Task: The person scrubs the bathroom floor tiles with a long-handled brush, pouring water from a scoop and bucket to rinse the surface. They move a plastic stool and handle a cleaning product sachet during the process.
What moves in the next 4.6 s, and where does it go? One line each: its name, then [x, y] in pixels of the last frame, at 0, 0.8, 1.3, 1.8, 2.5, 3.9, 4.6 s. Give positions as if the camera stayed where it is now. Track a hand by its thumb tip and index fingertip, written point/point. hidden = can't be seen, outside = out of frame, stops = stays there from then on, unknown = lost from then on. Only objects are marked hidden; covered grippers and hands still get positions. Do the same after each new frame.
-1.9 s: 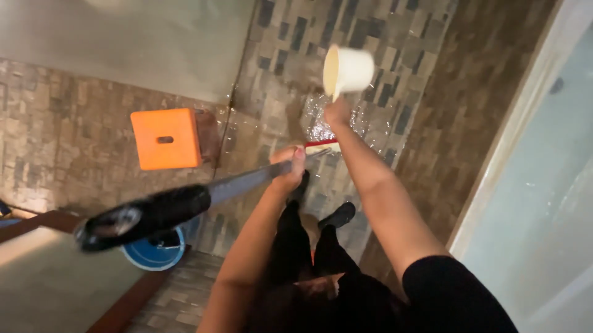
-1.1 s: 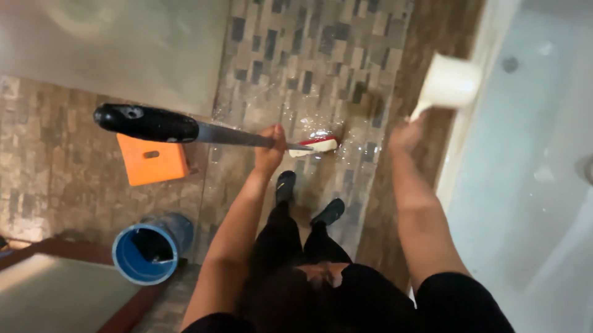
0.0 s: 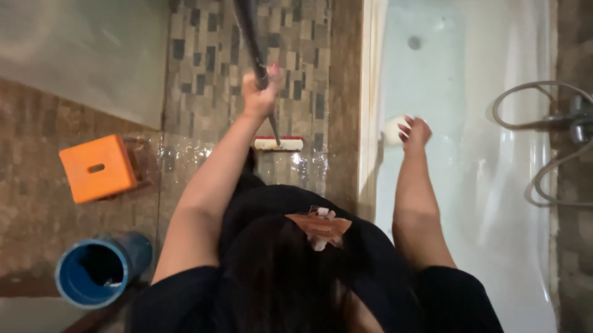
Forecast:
long-handled scrub brush: [263, 85] outside outside outside outside outside outside
cream plastic water scoop: [397, 130] [411, 128] [411, 128] [411, 128] hidden hidden hidden
left hand: [277, 68]/[276, 86] outside outside outside outside outside outside
right hand: [418, 116]/[416, 114] [278, 27]/[273, 13] [272, 16]/[278, 22] outside [310, 59]/[322, 49] [313, 62]/[323, 51] [304, 74]/[310, 64]

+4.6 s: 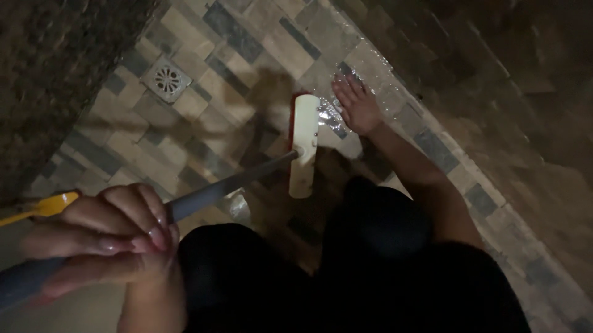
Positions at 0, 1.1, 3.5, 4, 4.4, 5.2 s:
long-handled scrub brush: [190, 204] [182, 193] hidden hidden hidden hidden
left hand: [48, 288]/[102, 239] [187, 199]/[195, 186] outside unknown
right hand: [341, 111]/[335, 85] [351, 117]/[348, 95] unknown

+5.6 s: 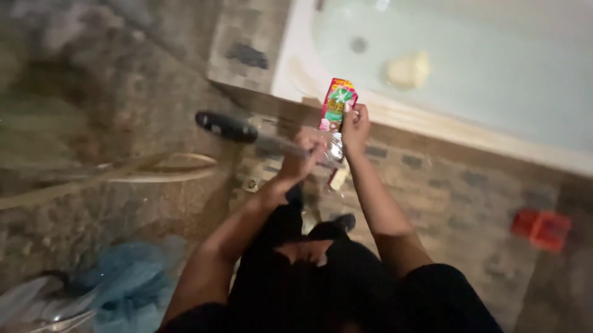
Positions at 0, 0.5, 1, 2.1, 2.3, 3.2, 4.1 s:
long-handled scrub brush: [283, 145] [432, 189] [490, 219] [532, 210] [541, 212] [506, 161] [301, 184]
colorful detergent sachet: [338, 104] [474, 217] [507, 255] [543, 248] [554, 250] [542, 205] [327, 87]
left hand: [323, 147]/[322, 143] [457, 195]/[453, 192] [494, 231]/[492, 223] [530, 225]/[522, 219] [539, 227]/[534, 218] [514, 172]/[531, 169] [318, 173]/[320, 163]
right hand: [348, 106]/[349, 110] [463, 213]/[460, 215] [469, 233]/[455, 232] [518, 223]/[511, 212] [534, 228]/[523, 213] [493, 191]/[484, 185] [326, 95]/[325, 89]

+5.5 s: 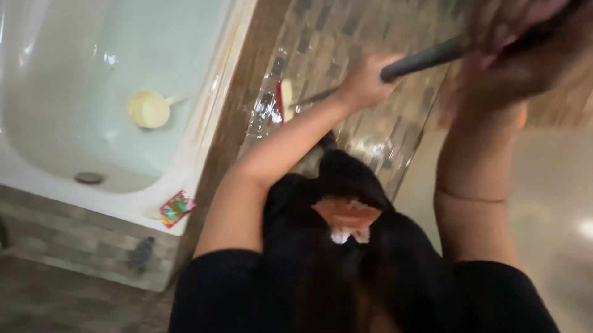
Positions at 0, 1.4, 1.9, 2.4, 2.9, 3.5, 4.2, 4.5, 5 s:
long-handled scrub brush: [394, 71] [452, 138] [419, 108] [419, 126] [412, 145] [408, 128] [406, 125] [417, 79] [430, 59]
left hand: [397, 77]/[401, 68] [484, 156]/[464, 158] [436, 131]/[431, 132] [438, 149]/[428, 149] [433, 172]/[411, 168] [430, 177]/[425, 172] [428, 165]/[414, 162] [431, 122]/[419, 120] [437, 101]/[424, 100]
right hand: outside/[520, 33] [587, 264]/[557, 232] [518, 201]/[492, 201] [529, 229]/[506, 228] [540, 265]/[506, 253] [466, 212]/[434, 203] [425, 170]/[413, 165] [423, 130]/[408, 132] [433, 118]/[421, 116]

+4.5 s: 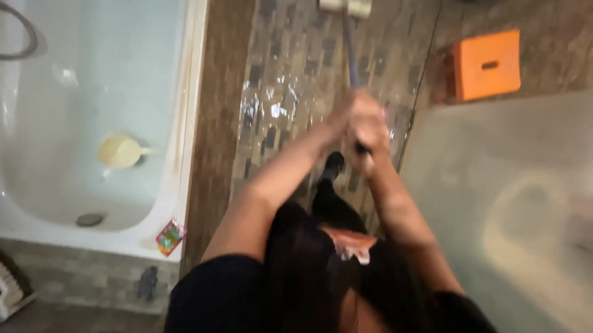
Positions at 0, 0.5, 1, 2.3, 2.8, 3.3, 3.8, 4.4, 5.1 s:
long-handled scrub brush: [355, 83] [371, 56] [391, 113] [337, 102] [360, 130] [332, 110] [319, 149] [354, 197] [384, 199]
left hand: [383, 121]/[372, 120] [392, 94]/[380, 95] [437, 157]/[423, 158] [378, 135]/[369, 136] [412, 165]/[398, 165] [378, 152]/[375, 147] [347, 171]/[346, 172] [379, 227]/[383, 218] [406, 203]/[399, 201]
right hand: [357, 141]/[353, 139] [373, 123]/[367, 119] [471, 211]/[426, 186] [379, 165]/[376, 165] [442, 236]/[422, 213] [359, 188]/[365, 181] [326, 224]/[335, 235] outside/[427, 330] outside/[499, 330]

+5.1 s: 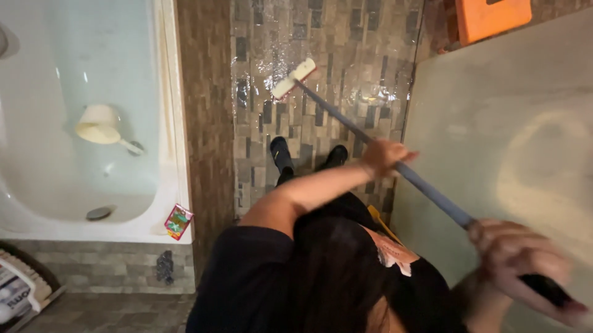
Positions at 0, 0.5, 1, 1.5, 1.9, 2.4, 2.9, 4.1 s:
long-handled scrub brush: [387, 155] [371, 133] [338, 99] [340, 101] [374, 124] [361, 73] [374, 85] outside
left hand: [412, 158]/[405, 157] [395, 133]/[389, 135] [360, 95]/[359, 98] [355, 80]/[349, 83] [412, 148]/[400, 147] [394, 86]/[378, 90] [403, 95]/[390, 99] [365, 14]/[356, 23]
right hand: outside/[517, 274] [555, 267]/[482, 242] [438, 211]/[408, 185] [435, 237]/[397, 207] [502, 253]/[443, 230] [434, 171]/[404, 148] [438, 196]/[409, 163] [396, 67]/[367, 52]

